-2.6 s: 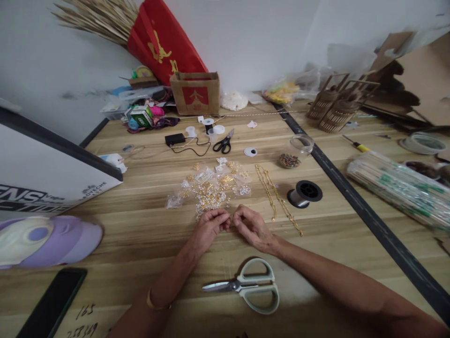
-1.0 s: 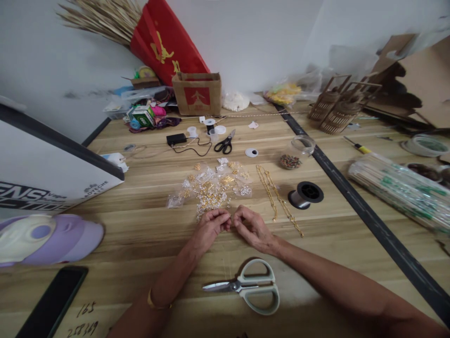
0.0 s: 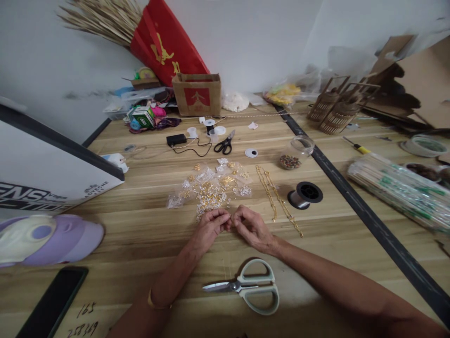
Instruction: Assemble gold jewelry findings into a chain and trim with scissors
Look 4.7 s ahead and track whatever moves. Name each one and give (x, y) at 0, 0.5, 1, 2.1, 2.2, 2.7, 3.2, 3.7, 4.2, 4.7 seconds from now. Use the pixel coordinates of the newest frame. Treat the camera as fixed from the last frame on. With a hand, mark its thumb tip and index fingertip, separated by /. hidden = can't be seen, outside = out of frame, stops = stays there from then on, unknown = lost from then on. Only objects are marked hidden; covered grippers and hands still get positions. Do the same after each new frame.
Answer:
left hand: (230, 218)/(230, 219) (230, 218)/(229, 218) (233, 220)/(231, 221) (231, 218)/(231, 221) (231, 218)/(231, 220) (231, 218)/(230, 221) (230, 217)/(230, 220) (220, 207)/(219, 211) (221, 202)/(224, 203) (213, 198)/(216, 198)
right hand: (235, 223)/(236, 227) (235, 223)/(236, 227) (235, 223)/(235, 227) (233, 221)/(235, 218) (232, 223)/(235, 219) (236, 217)/(242, 221) (231, 223)/(233, 220) (237, 211)/(238, 214) (241, 203)/(241, 206) (245, 200)/(245, 203)

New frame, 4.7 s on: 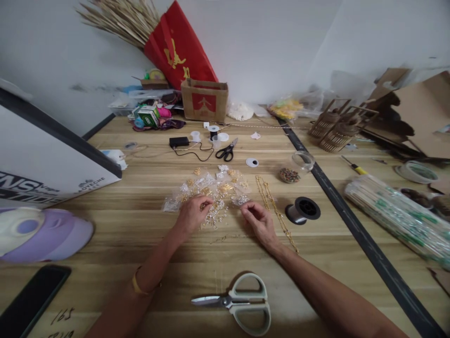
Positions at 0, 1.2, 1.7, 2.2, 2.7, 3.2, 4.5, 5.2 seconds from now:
left hand: (211, 205)/(214, 205) (210, 212)/(212, 213) (218, 207)/(220, 210) (223, 223)/(225, 219) (222, 225)/(224, 230) (204, 219)/(207, 215) (208, 214)/(210, 217) (217, 211)/(218, 215)
right hand: (243, 210)/(243, 213) (234, 220)/(233, 224) (235, 219)/(235, 224) (233, 223)/(234, 226) (231, 227)/(229, 228) (233, 224)/(231, 228) stops

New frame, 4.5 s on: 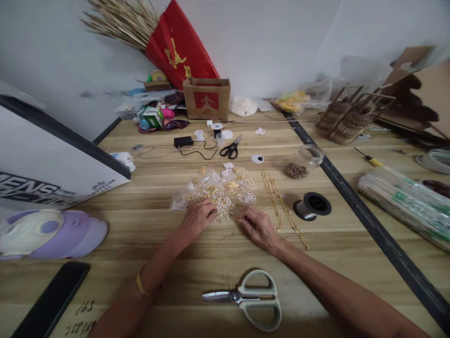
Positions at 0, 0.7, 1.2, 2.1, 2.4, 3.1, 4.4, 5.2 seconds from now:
left hand: (215, 212)/(217, 215) (224, 209)/(224, 213) (227, 208)/(224, 214) (219, 210)/(221, 213) (216, 215)/(215, 220) (217, 218)/(215, 223) (226, 219)/(224, 217) (229, 225)/(228, 223)

